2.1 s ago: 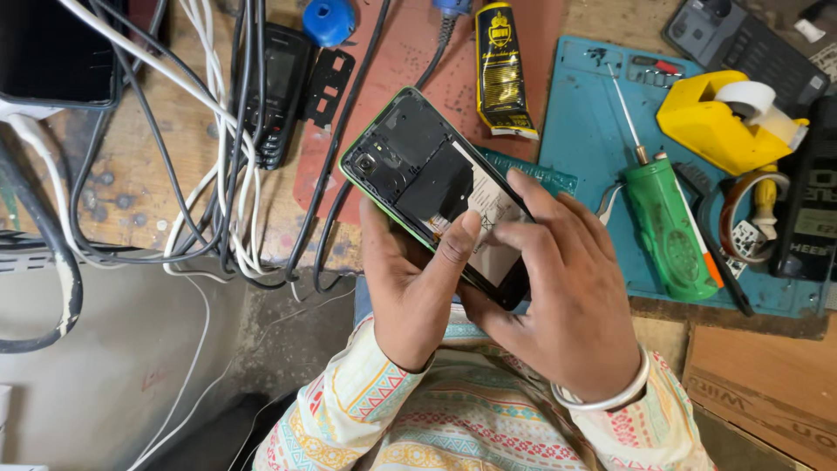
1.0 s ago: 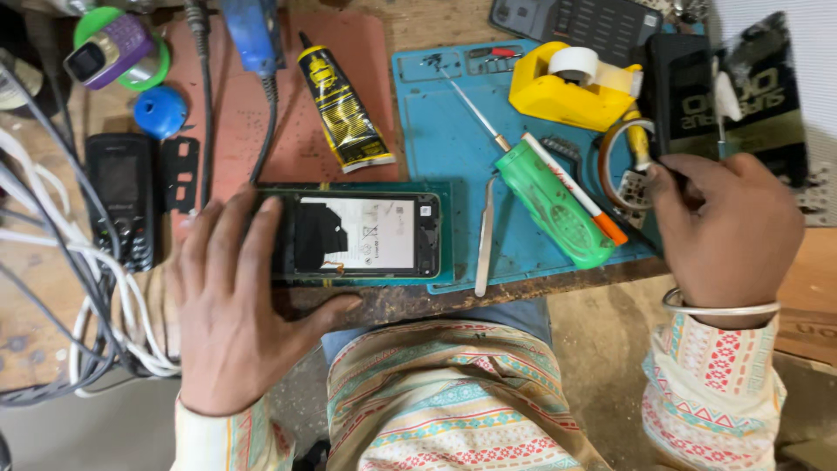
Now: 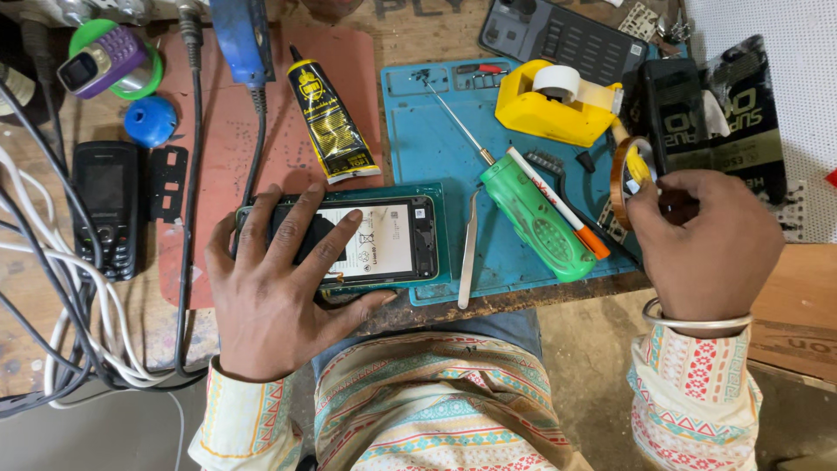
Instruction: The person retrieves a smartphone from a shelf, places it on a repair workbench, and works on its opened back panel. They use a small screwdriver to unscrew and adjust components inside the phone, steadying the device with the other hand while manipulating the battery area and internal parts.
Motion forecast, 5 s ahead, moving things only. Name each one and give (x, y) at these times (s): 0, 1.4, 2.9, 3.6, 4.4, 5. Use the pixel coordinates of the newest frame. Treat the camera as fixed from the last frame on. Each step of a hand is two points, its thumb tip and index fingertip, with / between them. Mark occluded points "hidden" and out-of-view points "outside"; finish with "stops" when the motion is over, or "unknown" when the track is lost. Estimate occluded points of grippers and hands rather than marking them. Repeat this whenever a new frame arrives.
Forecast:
yellow screwdriver: (636, 160) (534, 295) (699, 136) (714, 130) stops
copper-colored tape roll: (633, 183) (611, 184) stops
left hand: (389, 295)/(354, 216) (420, 342)/(397, 321) (354, 301)/(315, 276) (349, 300)/(314, 279) (345, 296)/(315, 280) (341, 306)/(310, 285)
right hand: (650, 197)/(663, 193) (562, 303)/(621, 247) (716, 136)/(738, 108) outside outside (649, 217)/(693, 161)

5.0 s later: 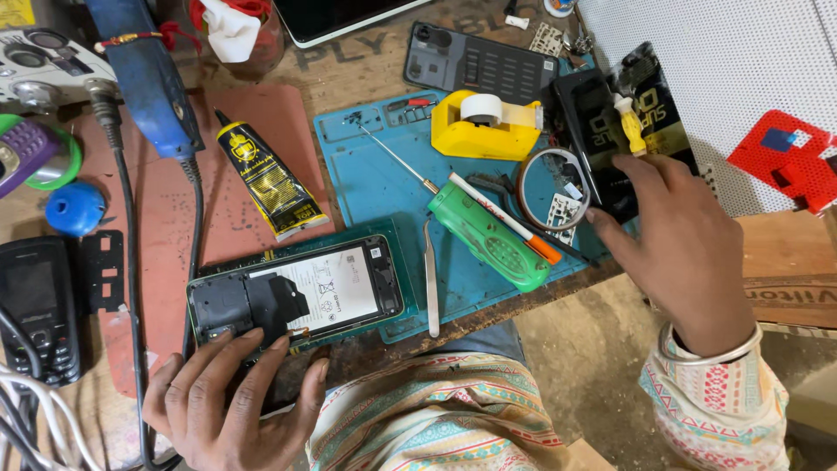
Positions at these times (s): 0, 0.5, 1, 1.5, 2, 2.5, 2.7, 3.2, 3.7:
white precision screwdriver with black cap: hidden (576, 124) hidden hidden hidden hidden hidden (552, 172) (561, 137)
copper-colored tape roll: (553, 190) (553, 190) (553, 190) (553, 190) (553, 190) (553, 190) (543, 176) (567, 247) (567, 247)
glossy black smartphone: (595, 141) (637, 120) (579, 77) (588, 73) (591, 80) (595, 84) (588, 89) (595, 143) (583, 124)
black screen protector packet with gold lettering: (651, 111) (655, 98) (640, 80) (627, 68) (638, 71) (638, 77) (637, 84) (633, 103) (628, 122)
right hand: (594, 214)/(620, 158) (647, 177)/(666, 151) (579, 139)/(587, 139) (581, 135)/(577, 129) (588, 140)/(571, 135) (599, 143)/(565, 136) (579, 144)/(568, 123) (572, 160)/(569, 145) (576, 152)/(575, 130)

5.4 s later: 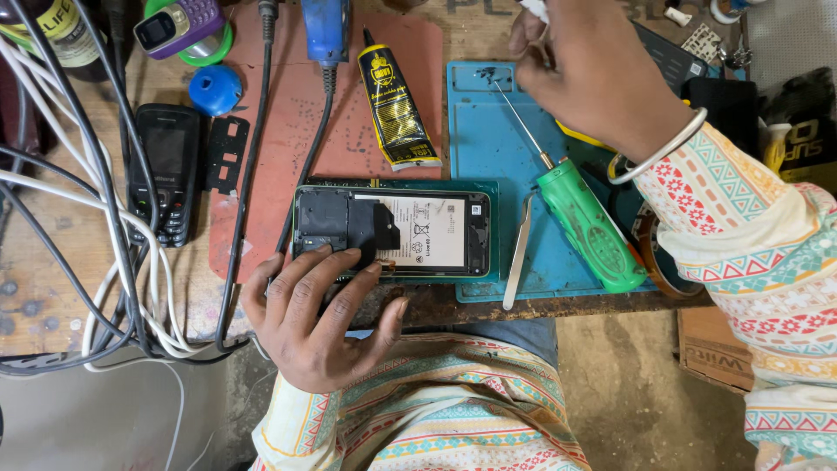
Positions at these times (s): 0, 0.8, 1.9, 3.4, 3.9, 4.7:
white precision screwdriver with black cap: (536, 13) (478, 68) (508, 277) (576, 200) (562, 202) (494, 216)
left hand: (396, 294)/(372, 268) (394, 291)/(373, 267) (406, 294)/(380, 260) (405, 289)/(378, 264) (404, 287)/(381, 264) (440, 321)/(429, 253)
right hand: (521, 58)/(530, 31) (496, 82)/(506, 58) (479, 234)/(503, 247) (543, 221)/(674, 192) (529, 216)/(630, 184) (485, 242)/(502, 176)

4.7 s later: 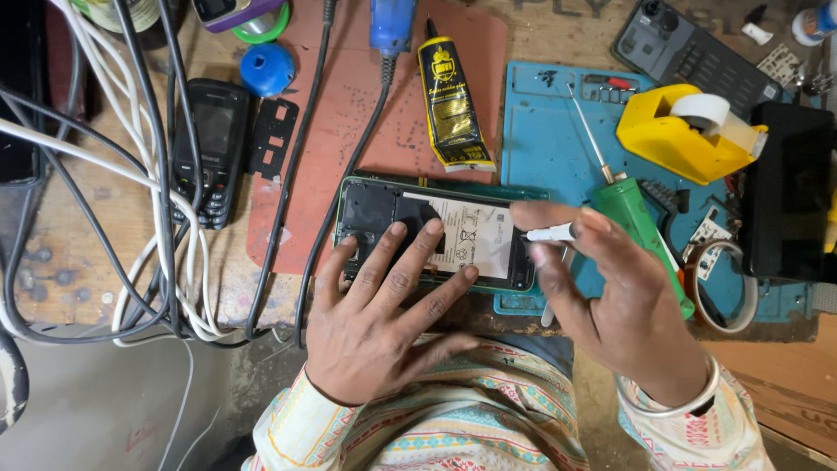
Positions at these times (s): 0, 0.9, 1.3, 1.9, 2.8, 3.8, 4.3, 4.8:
opened smartphone with exposed battery: (435, 233) (433, 234) (428, 236) (422, 234) (392, 247) (442, 229) (444, 226) (445, 222)
white precision screwdriver with black cap: (552, 234) (557, 225) hidden hidden hidden (572, 208) (578, 200) (646, 162)
left hand: (473, 332)/(470, 262) (427, 288)/(466, 258) (433, 291)/(459, 263) (428, 291)/(448, 260) (401, 288)/(374, 247) (455, 276)/(426, 231) (458, 276)/(428, 229) (457, 274)/(430, 225)
right hand: (531, 257)/(577, 197) (536, 263)/(611, 203) (521, 272)/(562, 217) (513, 264)/(556, 227) (515, 261)/(609, 235) (544, 232)/(620, 174) (548, 224)/(634, 169) (604, 187)/(752, 96)

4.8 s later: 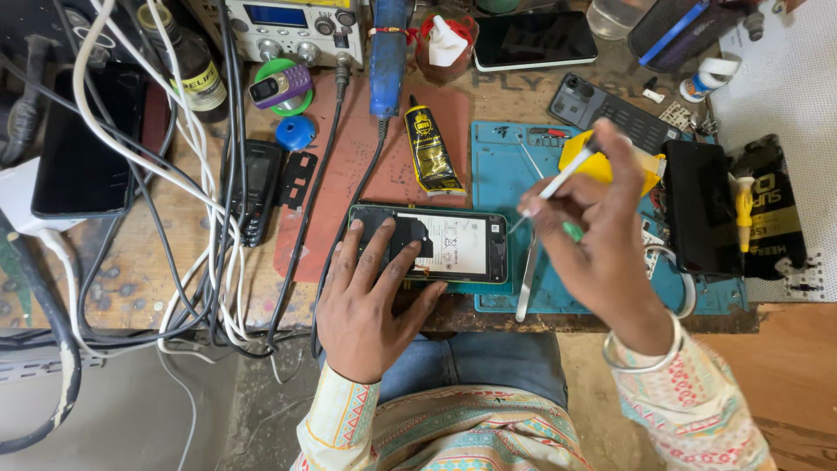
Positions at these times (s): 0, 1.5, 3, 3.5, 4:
white precision screwdriver with black cap: (560, 178) (523, 85) (555, 294) (550, 300) (554, 321)
right hand: (539, 201)/(609, 127) (522, 113)/(538, 91) (516, 287)/(552, 287) (513, 295)/(543, 291) (523, 310)/(546, 309)

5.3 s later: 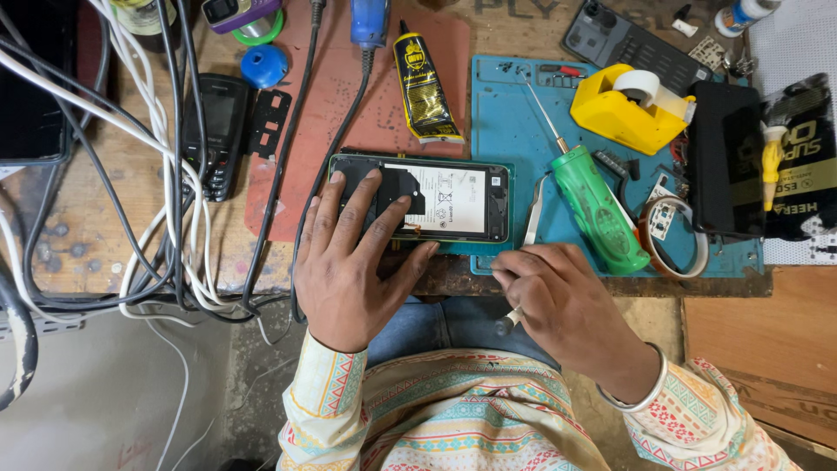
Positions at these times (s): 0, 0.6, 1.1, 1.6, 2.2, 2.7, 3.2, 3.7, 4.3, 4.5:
opened smartphone with exposed battery: (418, 198) (449, 201) (449, 201) (419, 198) (420, 197) (418, 198) (416, 200) (410, 206) stops
white precision screwdriver with black cap: (515, 315) (597, 331) (633, 301) (554, 268) (557, 232) (560, 261) (543, 284) (530, 308) (521, 320) (507, 319)
right hand: (502, 288)/(524, 289) (531, 306)/(584, 307) (571, 268)/(618, 279) (530, 247)/(549, 252) (511, 247)/(561, 233) (511, 251)/(557, 245) (497, 269)/(536, 262) (493, 277)/(532, 276) (490, 279)/(529, 282) (483, 280)/(518, 280)

